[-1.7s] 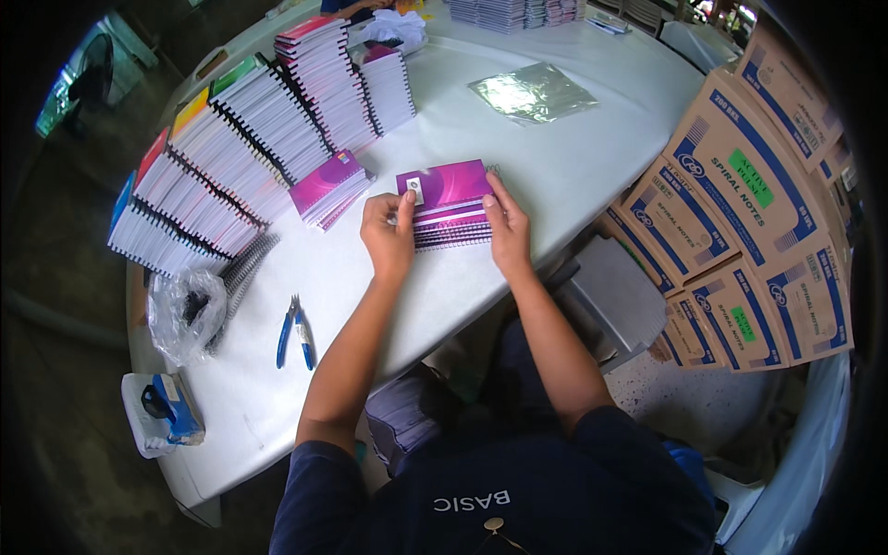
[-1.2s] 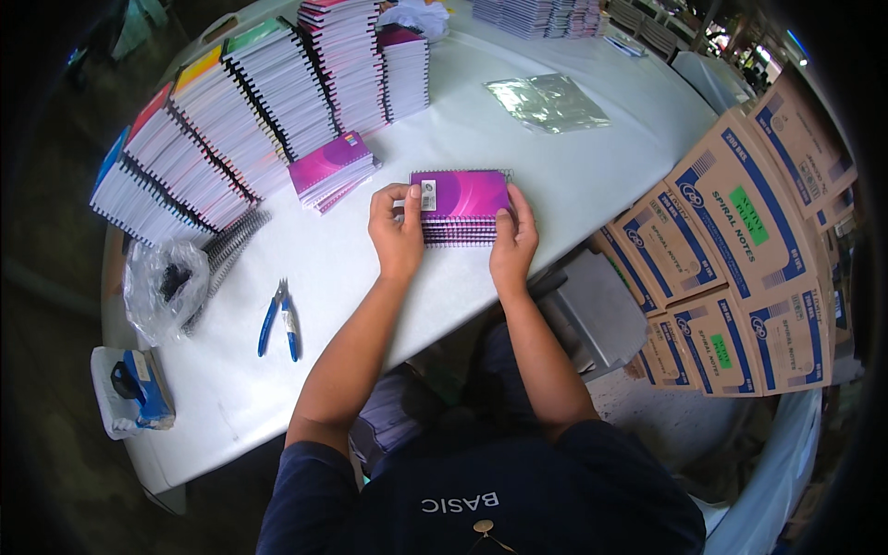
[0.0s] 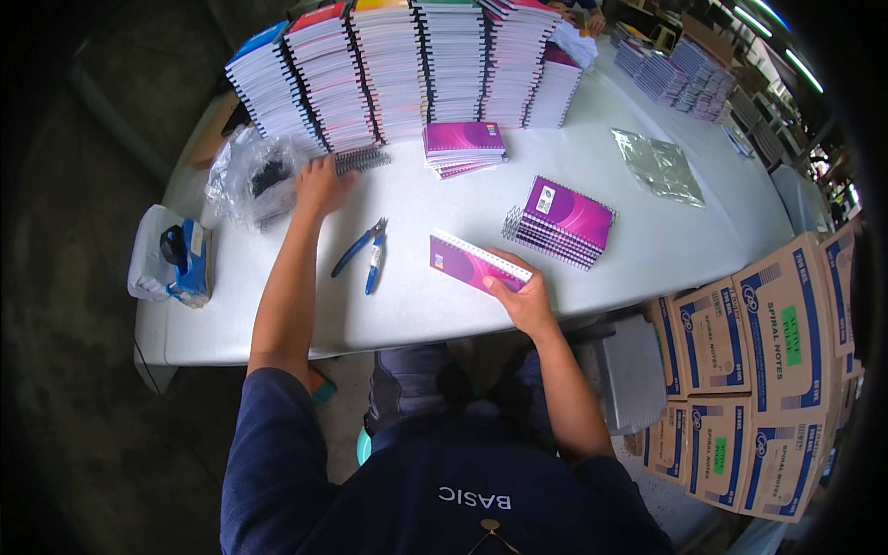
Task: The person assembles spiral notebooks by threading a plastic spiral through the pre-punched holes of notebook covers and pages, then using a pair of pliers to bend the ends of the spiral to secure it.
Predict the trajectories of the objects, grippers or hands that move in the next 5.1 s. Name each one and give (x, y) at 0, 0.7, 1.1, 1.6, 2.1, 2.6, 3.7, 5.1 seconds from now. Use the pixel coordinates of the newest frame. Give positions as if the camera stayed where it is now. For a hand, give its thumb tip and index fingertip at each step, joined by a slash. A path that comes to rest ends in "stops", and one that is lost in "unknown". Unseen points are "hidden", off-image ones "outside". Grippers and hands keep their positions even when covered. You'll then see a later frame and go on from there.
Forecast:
purple punched notebook: (479, 264) (483, 266) (478, 268) (479, 270) (476, 273) (440, 317) (453, 338) (466, 307)
black plastic spiral coil: hidden (430, 240) (424, 228) (420, 231) (434, 250) (396, 274) (398, 297) (451, 279)
left hand: (351, 168)/(339, 155) (426, 242)/(423, 252) (423, 223)/(420, 235) (425, 238)/(421, 236) (421, 269)/(425, 251) (433, 319)/(387, 237) (445, 384)/(428, 293) (474, 312)/(485, 295)
right hand: (484, 279)/(482, 254) (494, 273)/(490, 245) (489, 278)/(480, 258) (489, 278)/(479, 257) (484, 283)/(476, 264) (458, 322)/(449, 301) (458, 327)/(449, 310) (448, 307)/(453, 287)

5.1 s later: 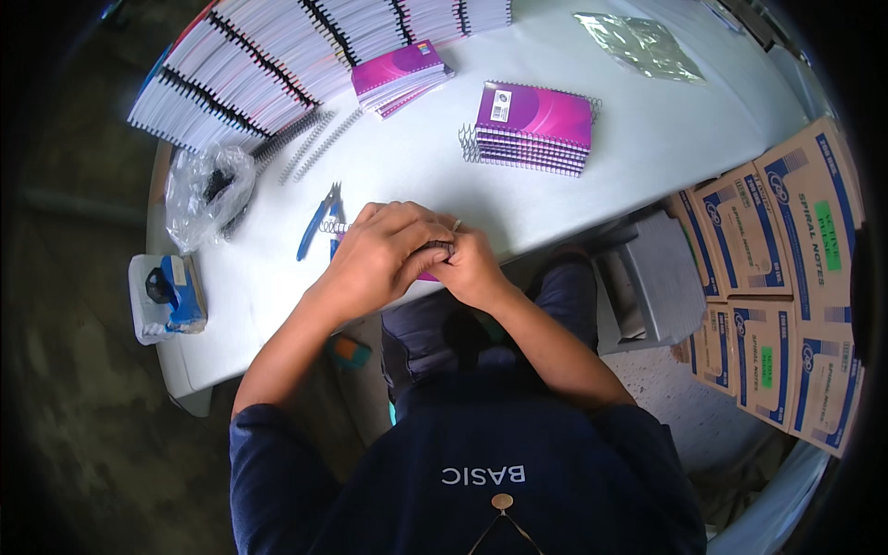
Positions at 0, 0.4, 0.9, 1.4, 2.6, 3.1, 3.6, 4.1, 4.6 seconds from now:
purple punched notebook: (423, 261) (429, 258) (512, 37) (531, 103) stops
purple punched notebook: (395, 68) (395, 68) (395, 68) (395, 68) (472, 194) (472, 194) (465, 205) (457, 223) (422, 264)
black plastic spiral coil: (388, 237) (392, 253) (529, 12) (540, 82) (533, 80) stops
black plastic spiral coil: (329, 144) (329, 144) (329, 144) (329, 144) (329, 144) (370, 148) (375, 183) (402, 205) (353, 240)
left hand: (436, 262)/(443, 240) (440, 263)/(440, 244) (498, 73)/(486, 51) (481, 94)/(475, 102) (432, 205)/(439, 177) (365, 141)/(377, 161) (390, 174)/(387, 179) (408, 210)/(407, 168) (435, 337)/(389, 253)
right hand: (414, 261)/(413, 237) (419, 261)/(415, 243) (594, 118)/(619, 100) (574, 114)/(585, 115) (472, 198)/(466, 179) (479, 200)/(469, 174) (472, 208)/(463, 187) (467, 232)/(453, 207) (437, 273)/(416, 250)

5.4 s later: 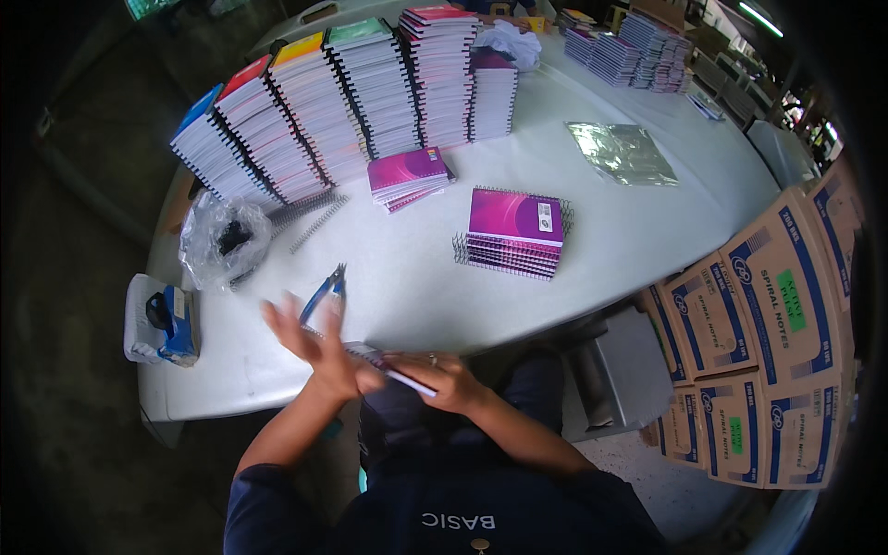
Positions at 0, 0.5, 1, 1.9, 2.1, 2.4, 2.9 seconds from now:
purple punched notebook: (395, 373) (413, 350) (428, 339) (484, 271) (522, 206) (517, 211) (526, 221)
black plastic spiral coil: (355, 348) (389, 337) (380, 322) (472, 257) (516, 186) (521, 193) (532, 199)
left hand: (411, 401)/(362, 337) (427, 437)/(421, 372) (426, 351)/(435, 323) (443, 281)/(432, 256) (501, 220)/(497, 198) (488, 216)/(471, 199) (467, 190)/(461, 191)
right hand: (406, 375)/(388, 358) (410, 356)/(398, 330) (418, 345)/(408, 327) (504, 271)/(516, 243) (567, 233)/(554, 206) (557, 233)/(565, 213) (558, 241)/(574, 225)

